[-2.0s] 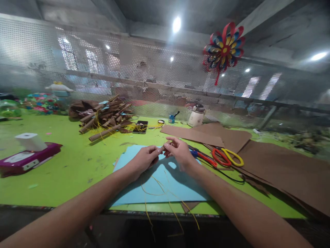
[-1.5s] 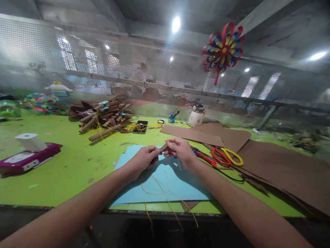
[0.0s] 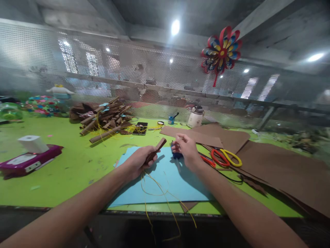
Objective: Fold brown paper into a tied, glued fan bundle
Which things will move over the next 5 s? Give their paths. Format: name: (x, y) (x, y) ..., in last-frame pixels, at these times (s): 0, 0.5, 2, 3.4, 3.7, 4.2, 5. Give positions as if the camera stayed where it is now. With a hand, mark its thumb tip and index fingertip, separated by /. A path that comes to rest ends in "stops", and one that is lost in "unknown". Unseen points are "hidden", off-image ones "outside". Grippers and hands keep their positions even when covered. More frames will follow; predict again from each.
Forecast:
folded brown paper fan: (156, 150) (153, 147) (152, 145) (151, 141) (149, 140) (149, 139) (153, 143)
yellow string: (157, 186) (156, 185) (150, 183) (157, 186) (156, 186) (159, 188) (162, 190)
left hand: (157, 149)/(159, 154) (154, 146)/(157, 151) (153, 144)/(158, 146) (151, 140)/(154, 138) (151, 139)/(153, 137) (151, 139)/(153, 138) (153, 143)/(155, 143)
right hand: (175, 136)/(176, 136) (196, 120)/(196, 129) (159, 157)/(159, 159) (156, 159)/(154, 161) (155, 162)/(150, 157) (149, 161)/(150, 161) (155, 174)/(152, 177)

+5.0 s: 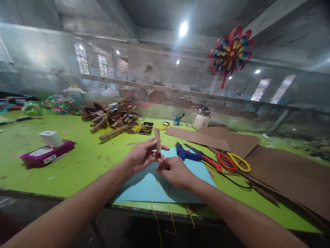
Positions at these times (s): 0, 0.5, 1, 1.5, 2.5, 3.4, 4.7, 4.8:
folded brown paper fan: (158, 143) (159, 148) (161, 150) stops
blue hot glue gun: (186, 154) (186, 154) (183, 152) (196, 138) (185, 147) stops
left hand: (159, 142)/(161, 143) (160, 146)/(163, 151) (161, 147)/(164, 153) (160, 149)/(164, 155) (161, 149)/(163, 154) (162, 151)/(164, 155) stops
right hand: (160, 173)/(157, 176) (191, 144)/(188, 145) (191, 156)/(185, 152) (195, 143)/(193, 141) (191, 150)/(186, 160) stops

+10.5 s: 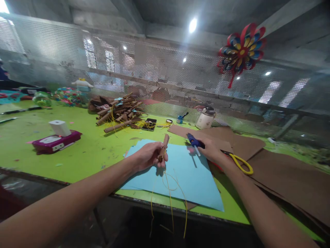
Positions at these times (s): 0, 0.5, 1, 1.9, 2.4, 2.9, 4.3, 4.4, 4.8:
folded brown paper fan: (164, 147) (161, 145) (161, 141) (161, 145) (160, 145) (161, 145) (164, 148) stops
yellow string: (169, 189) (166, 191) (164, 191) (164, 196) (164, 196) (164, 195) (166, 198) stops
left hand: (165, 145)/(167, 154) (165, 143)/(164, 149) (164, 141)/(164, 143) (163, 143)/(162, 148) (163, 143)/(162, 149) (163, 143)/(160, 148) (165, 142)/(169, 148) stops
right hand: (197, 147)/(194, 141) (168, 150)/(170, 152) (161, 149)/(166, 152) (162, 153)/(165, 159) (162, 153)/(164, 159) (162, 154)/(164, 159) (169, 144)/(171, 138) (165, 148)/(171, 136) (163, 151)/(167, 140)

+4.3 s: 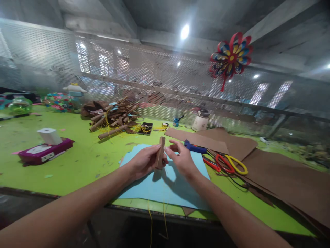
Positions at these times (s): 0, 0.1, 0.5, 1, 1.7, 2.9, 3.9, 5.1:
folded brown paper fan: (160, 153) (161, 152) (161, 152) (158, 152) (158, 156) (158, 155) (156, 148) (152, 152)
yellow string: (164, 205) (164, 206) (163, 206) (163, 206) (164, 205) (164, 203) (166, 189) (166, 190)
left hand: (162, 147)/(166, 153) (163, 147)/(165, 152) (165, 148)/(166, 151) (162, 147)/(162, 151) (161, 149)/(165, 156) (160, 148)/(165, 154) (158, 141)/(166, 146) (157, 145)/(159, 151)
right hand: (165, 149)/(168, 142) (161, 153)/(167, 140) (160, 156)/(163, 144) (160, 155)/(162, 146) (185, 136)/(183, 144) (183, 138)/(188, 152) (171, 150)/(164, 142) (177, 222)/(176, 238)

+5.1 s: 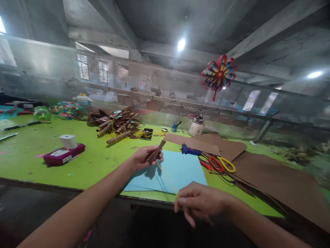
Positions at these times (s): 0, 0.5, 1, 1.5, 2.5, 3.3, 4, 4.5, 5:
folded brown paper fan: (156, 153) (158, 158) (158, 157) (159, 154) (160, 154) (160, 155) (162, 161) (166, 149) (177, 137)
yellow string: (168, 181) (167, 189) (166, 186) (169, 187) (185, 180) hidden hidden hidden hidden
left hand: (160, 147)/(161, 152) (162, 153)/(164, 159) (162, 152)/(165, 156) (161, 149)/(165, 154) (162, 150)/(165, 154) (163, 149)/(165, 155) (165, 154)/(170, 161) (163, 148)/(172, 157) (161, 146)/(165, 146)
right hand: (177, 200)/(177, 215) (178, 153)/(178, 158) (170, 148)/(166, 155) (164, 170)/(167, 169) (182, 162)/(182, 161) (187, 138)/(186, 135) (173, 152)/(167, 151) (177, 147)/(171, 146) (185, 144)/(182, 144)

